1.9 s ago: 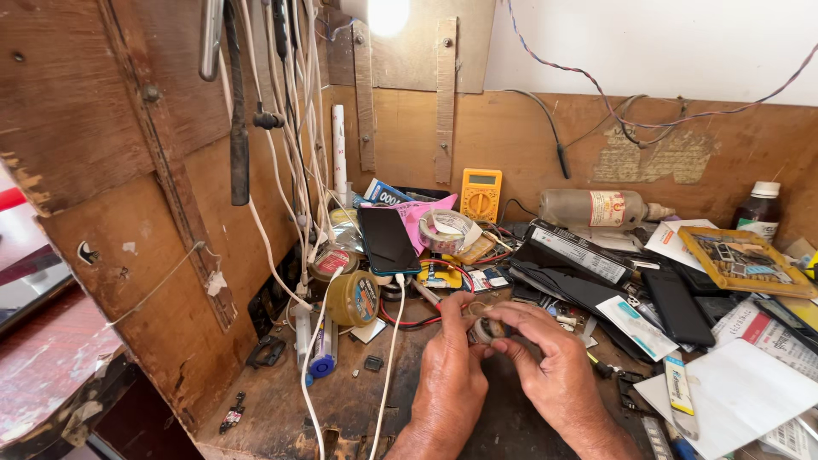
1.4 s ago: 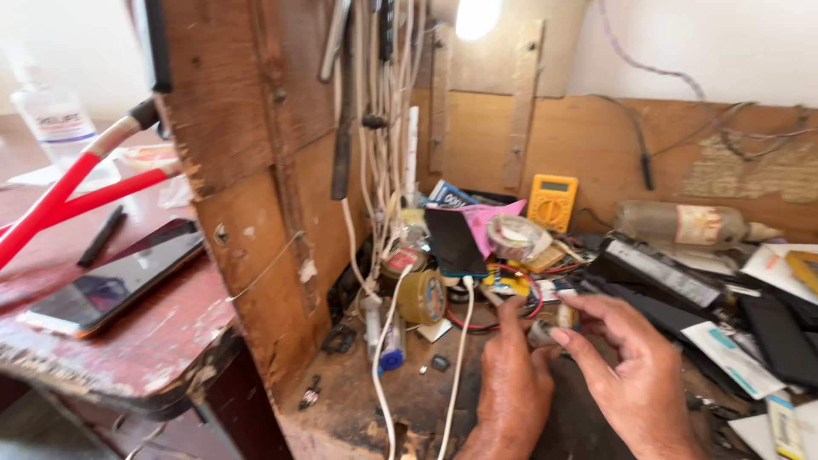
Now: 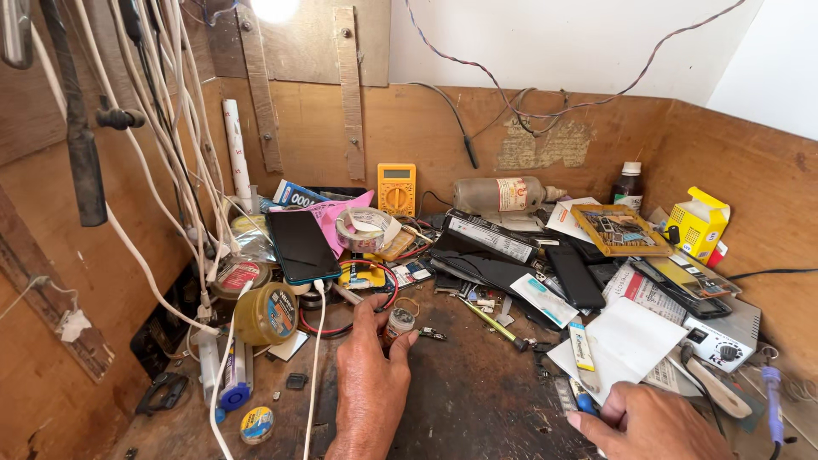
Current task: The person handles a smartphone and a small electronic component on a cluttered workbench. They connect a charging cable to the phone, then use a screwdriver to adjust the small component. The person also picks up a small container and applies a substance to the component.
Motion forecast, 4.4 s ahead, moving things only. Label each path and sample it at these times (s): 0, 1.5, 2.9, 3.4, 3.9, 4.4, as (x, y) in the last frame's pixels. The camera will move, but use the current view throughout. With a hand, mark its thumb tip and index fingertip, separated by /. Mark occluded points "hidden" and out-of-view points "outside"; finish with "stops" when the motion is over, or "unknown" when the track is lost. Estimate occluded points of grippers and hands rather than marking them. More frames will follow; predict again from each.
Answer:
blue-handled screwdriver: (583, 400) (465, 348) (500, 349) (499, 347) (475, 350) (489, 346)
left hand: (406, 337)/(381, 296) (414, 344)/(417, 315) (414, 339)/(410, 311) (420, 336)/(412, 310) (398, 346)/(410, 305) (401, 339)/(404, 303)
right hand: (578, 424)/(621, 439) (469, 360)/(470, 338) (537, 351)/(522, 356) (533, 347)/(521, 354) (504, 347)/(494, 352) (521, 344)/(506, 348)

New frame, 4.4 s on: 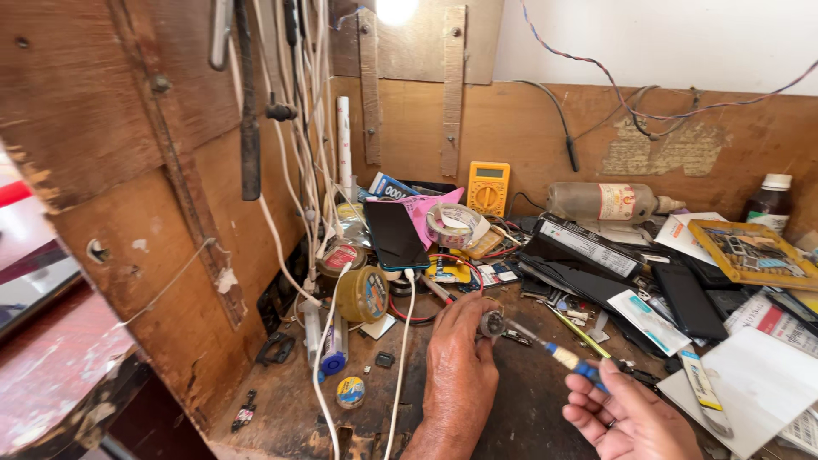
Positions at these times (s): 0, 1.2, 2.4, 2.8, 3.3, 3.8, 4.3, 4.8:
small open paste jar: (491, 325) (290, 364) (281, 369) stops
blue-handled screwdriver: (575, 364) (585, 350) (602, 337) (587, 332) (575, 349) (572, 353) stops
small charging port circuit board: (516, 337) (516, 337) (540, 326) (512, 316) (503, 315) stops
left hand: (483, 342)/(490, 306) (297, 377)/(267, 340) (536, 323)/(518, 318) (504, 302)/(506, 296) (497, 304)/(499, 298) stops
right hand: (613, 368)/(593, 370) (618, 362)/(590, 357) (619, 356)/(610, 344) (605, 349)/(597, 341) (574, 356)/(574, 343) (567, 357)/(572, 345) (569, 363)/(575, 345) (564, 365)/(573, 345)

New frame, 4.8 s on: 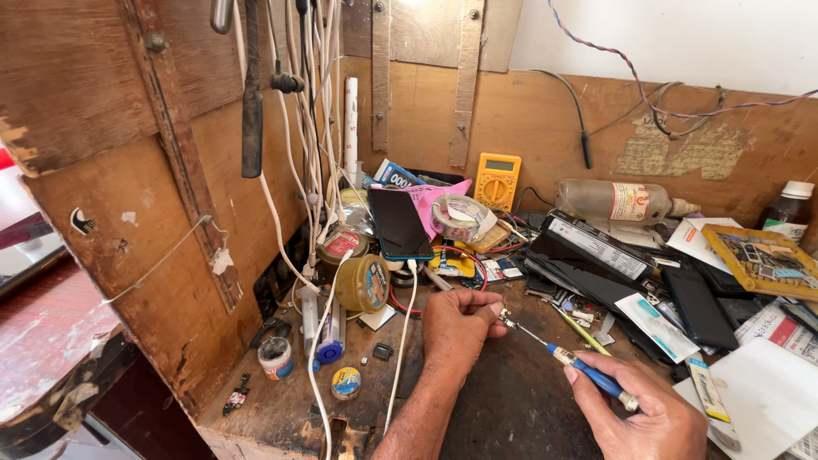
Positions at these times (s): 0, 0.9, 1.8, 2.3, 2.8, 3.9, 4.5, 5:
blue-handled screwdriver: (579, 365) (576, 364) (569, 370) (566, 377) (579, 366) (553, 372) (549, 370) (549, 362)
right hand: (573, 374)/(583, 354) (567, 375)/(578, 351) (562, 381)/(568, 354) (559, 384)/(569, 358) (571, 374)/(586, 352) (549, 381)/(558, 361) (546, 379)/(557, 360) (558, 366)/(568, 376)

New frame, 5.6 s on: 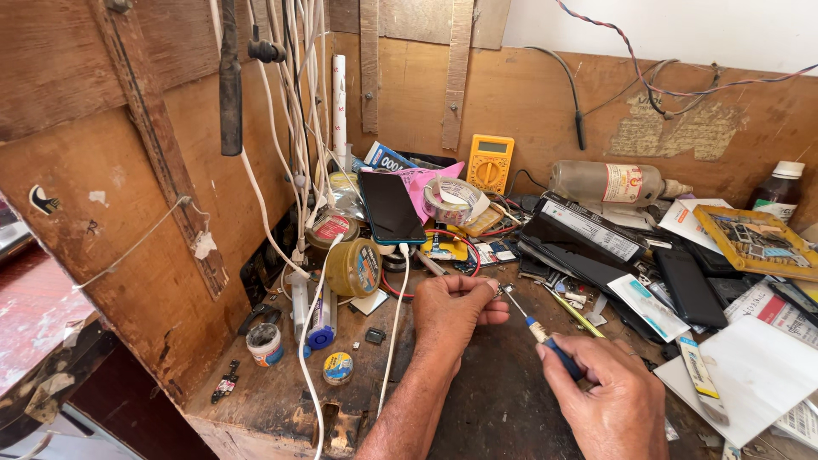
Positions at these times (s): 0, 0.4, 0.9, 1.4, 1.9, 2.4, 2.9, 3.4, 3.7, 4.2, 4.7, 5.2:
right hand: (542, 351)/(557, 338) (549, 362)/(559, 348) (543, 359)/(556, 343) (555, 353)/(568, 334) (560, 363)/(569, 349) (557, 356)/(569, 344) (558, 348)/(566, 346) (571, 338)/(564, 361) (562, 341)/(575, 348) (544, 354)/(564, 343) stops

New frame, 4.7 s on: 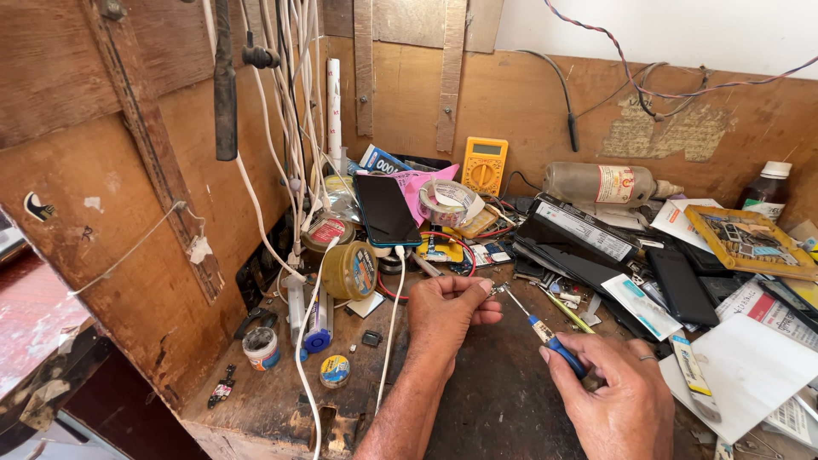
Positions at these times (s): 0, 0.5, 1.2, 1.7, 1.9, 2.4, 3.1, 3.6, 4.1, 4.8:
blue-handled screwdriver: (551, 341) (555, 341) (555, 344) (556, 345) (553, 345) (554, 349) (555, 345) (561, 345) (567, 346) (581, 347)
small charging port circuit board: (498, 289) (497, 289) (502, 291) (503, 292) (501, 294) (503, 294) (500, 293) (496, 300) (501, 317) (513, 320)
left hand: (485, 282)/(485, 283) (492, 282)/(492, 281) (493, 284)/(497, 284) (494, 285)/(497, 285) (493, 285)/(497, 285) (494, 285)/(497, 285) (491, 286)/(493, 285) (486, 288)/(488, 287) (493, 298)/(494, 298) (495, 313)/(504, 289)
right hand: (548, 356)/(562, 339) (547, 353)/(564, 336) (546, 357)/(563, 340) (548, 357)/(562, 343) (547, 360)/(561, 342) (544, 358)/(560, 345) (546, 358)/(563, 344) (555, 358)/(572, 342) (562, 360)/(577, 347) (573, 357)/(589, 351)

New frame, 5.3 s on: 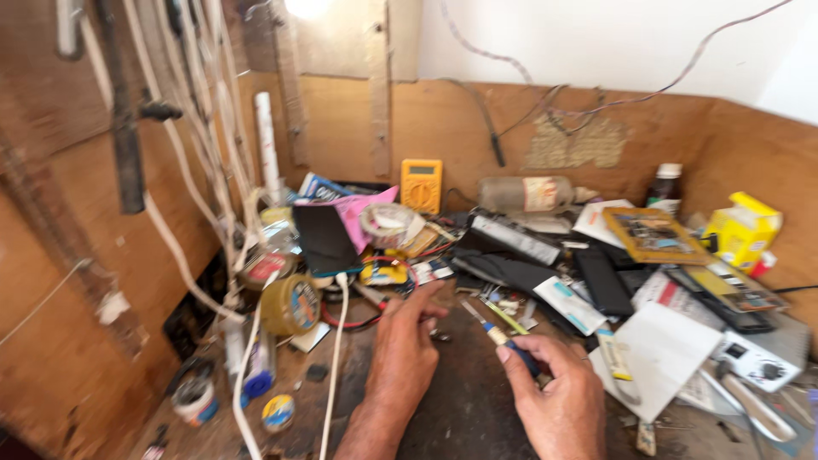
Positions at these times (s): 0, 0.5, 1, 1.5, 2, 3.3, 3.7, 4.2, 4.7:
blue-handled screwdriver: (505, 342) (608, 266) (567, 261) (560, 258) (580, 286) (580, 286) (580, 286) hidden hidden
left hand: (426, 322)/(438, 282) (412, 310)/(415, 286) (414, 309)/(418, 279) (409, 306)/(414, 283) (430, 309)/(434, 287) outside outside outside outside
right hand: (504, 352)/(518, 344) (612, 282)/(625, 284) (565, 270)/(576, 279) (553, 264)/(572, 264) (495, 318)/(505, 312) (426, 302)/(435, 299) (455, 341)/(465, 341) (443, 319)/(456, 316) (431, 316)/(443, 315)

